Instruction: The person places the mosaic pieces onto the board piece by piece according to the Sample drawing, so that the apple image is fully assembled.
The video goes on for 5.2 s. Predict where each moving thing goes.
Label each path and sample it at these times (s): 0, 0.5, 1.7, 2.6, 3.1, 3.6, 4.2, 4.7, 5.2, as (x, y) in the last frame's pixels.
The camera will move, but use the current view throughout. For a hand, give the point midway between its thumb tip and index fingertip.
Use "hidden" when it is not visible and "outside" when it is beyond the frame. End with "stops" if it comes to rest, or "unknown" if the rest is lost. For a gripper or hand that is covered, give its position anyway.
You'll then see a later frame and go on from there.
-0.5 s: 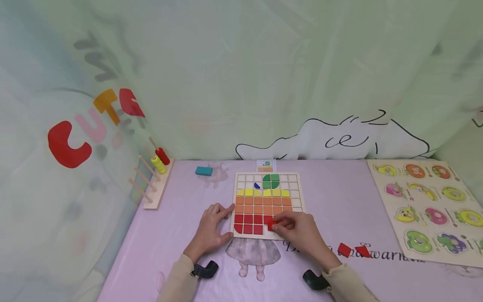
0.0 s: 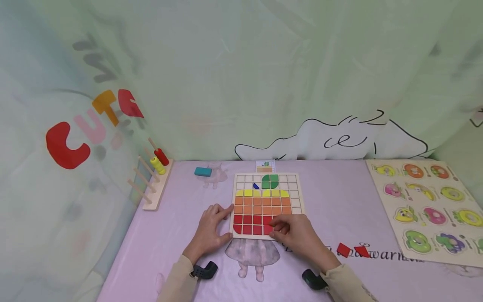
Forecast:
red square mosaic tile: (343, 250) (343, 250) (342, 244) (285, 225) (278, 230) stops
red rounded corner mosaic tile: (362, 252) (362, 252) (362, 252) (362, 252) (362, 252) (362, 252) (361, 250) (354, 243) (348, 245)
right hand: (281, 229) (280, 230) (349, 244) (296, 226) (290, 232) (293, 230) (361, 246) (359, 239) (358, 245)

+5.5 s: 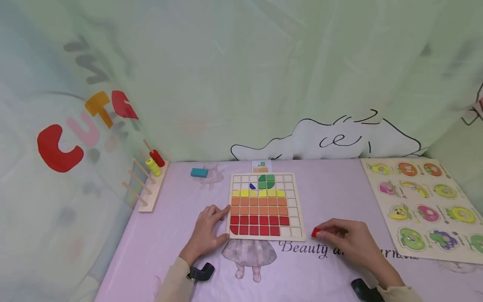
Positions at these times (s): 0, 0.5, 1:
red rounded corner mosaic tile: (315, 232) (286, 230) (283, 231)
right hand: (327, 232) (296, 228) (300, 228)

